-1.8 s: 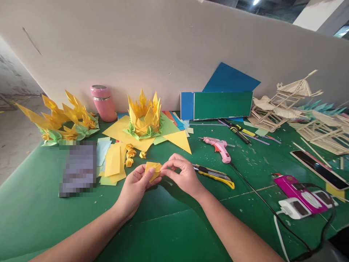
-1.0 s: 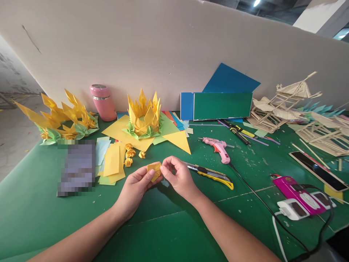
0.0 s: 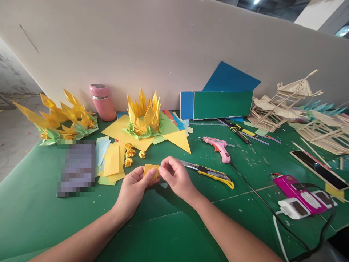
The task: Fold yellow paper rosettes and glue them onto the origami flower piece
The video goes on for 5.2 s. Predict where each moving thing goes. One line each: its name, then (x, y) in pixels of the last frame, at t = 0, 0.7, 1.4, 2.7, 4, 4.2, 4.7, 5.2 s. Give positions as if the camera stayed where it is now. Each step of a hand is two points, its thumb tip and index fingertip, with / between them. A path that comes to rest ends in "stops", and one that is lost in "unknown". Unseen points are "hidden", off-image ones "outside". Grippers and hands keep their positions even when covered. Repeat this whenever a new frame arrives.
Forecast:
left hand: (158, 169)/(159, 172) (159, 167)/(160, 173) (161, 174)/(165, 172) (165, 175)/(164, 174) (159, 172)/(153, 172) (154, 165)/(156, 166) (156, 167)/(157, 171) (156, 168)/(157, 171)
right hand: (159, 168)/(163, 171) (161, 168)/(159, 168) (163, 175)/(160, 179) (162, 172)/(162, 170) (152, 186)/(160, 176) (152, 183)/(158, 173) (157, 175)/(155, 173) (159, 175)/(155, 174)

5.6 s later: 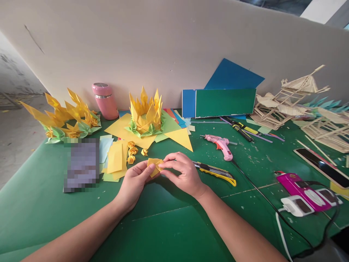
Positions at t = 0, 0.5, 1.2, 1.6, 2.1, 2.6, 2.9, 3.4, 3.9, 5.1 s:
small folded yellow paper: (155, 167) (157, 167) (155, 170) (155, 171) (155, 175) (157, 173) (158, 174) (157, 175) (159, 177) (157, 173)
left hand: (158, 164)/(161, 166) (163, 169)/(163, 166) (162, 169)/(156, 166) (158, 165)/(149, 161) (159, 164)/(160, 167) (158, 174)/(159, 161) (158, 174)/(160, 162) (159, 175)/(160, 162) (164, 186)/(164, 165) (160, 166)/(160, 164)
right hand: (161, 169)/(159, 169) (166, 164)/(168, 169) (162, 166)/(163, 169) (166, 167)/(157, 174) (160, 176)/(155, 180) (163, 176)/(160, 181) (163, 173)/(161, 179) (159, 179)/(159, 183) (157, 177)/(162, 181) (161, 176)/(160, 177)

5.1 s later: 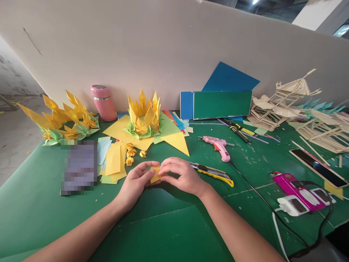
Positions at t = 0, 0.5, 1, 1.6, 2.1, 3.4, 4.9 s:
left hand: (159, 168)/(159, 166) (161, 170)/(161, 169) (162, 170)/(162, 168) (165, 175)/(163, 167) (161, 171)/(153, 162) (158, 168)/(152, 164) (160, 173)/(152, 171)
right hand: (160, 177)/(159, 178) (160, 180)/(159, 180) (160, 173)/(162, 178) (161, 172)/(163, 177) (158, 170)/(162, 173) (163, 181)/(162, 171) (160, 192)/(165, 179)

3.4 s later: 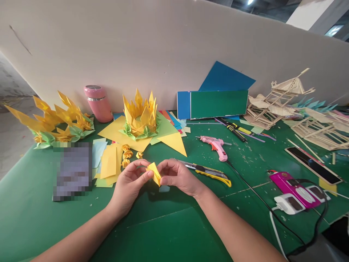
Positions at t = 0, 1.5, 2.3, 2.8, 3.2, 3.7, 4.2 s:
left hand: (154, 171)/(148, 167) (157, 175)/(148, 173) (156, 176)/(147, 175) (159, 178)/(150, 178) (161, 177)/(155, 176) (157, 173)/(155, 174) (156, 171)/(151, 174)
right hand: (159, 184)/(158, 174) (156, 195)/(161, 181) (157, 195)/(162, 182) (154, 192)/(158, 180) (156, 199)/(163, 178) (156, 186)/(163, 177) (156, 174)/(160, 172)

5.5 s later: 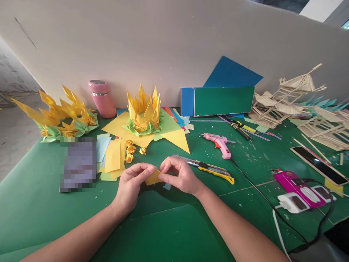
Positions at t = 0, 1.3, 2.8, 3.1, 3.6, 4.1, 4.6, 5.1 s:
small folded yellow paper: (153, 177) (160, 165) (158, 165) (158, 165) (157, 166) stops
left hand: (156, 167)/(153, 172) (158, 167)/(160, 166) (159, 168)/(162, 165) (159, 167)/(161, 165) (161, 171)/(161, 165) (160, 171)/(160, 165) (163, 170)/(161, 167) (160, 167)/(157, 165)
right hand: (157, 177)/(166, 177) (161, 164)/(168, 161) (159, 164)/(162, 169) (159, 165)/(162, 171) (160, 166)/(165, 171) (160, 167)/(168, 165) (159, 168)/(168, 166) (161, 173)/(167, 164)

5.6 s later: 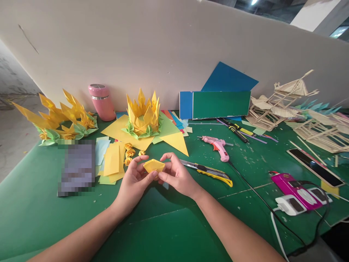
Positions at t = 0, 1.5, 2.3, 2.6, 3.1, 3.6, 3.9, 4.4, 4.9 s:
small folded yellow paper: (154, 167) (156, 169) (155, 173) stops
left hand: (158, 169)/(149, 159) (159, 171)/(154, 168) (159, 173)/(157, 168) (159, 172)/(154, 162) (158, 169)/(149, 161) (158, 170)/(149, 162) (161, 175)/(153, 166) (159, 171)/(146, 166) (157, 169)/(149, 165)
right hand: (157, 175)/(161, 163) (159, 169)/(160, 170) (158, 171)/(158, 176) (159, 170)/(156, 171) (159, 171)/(154, 174) (164, 168)/(157, 171) (160, 171)/(159, 174) (158, 170)/(156, 173) (159, 171)/(153, 173)

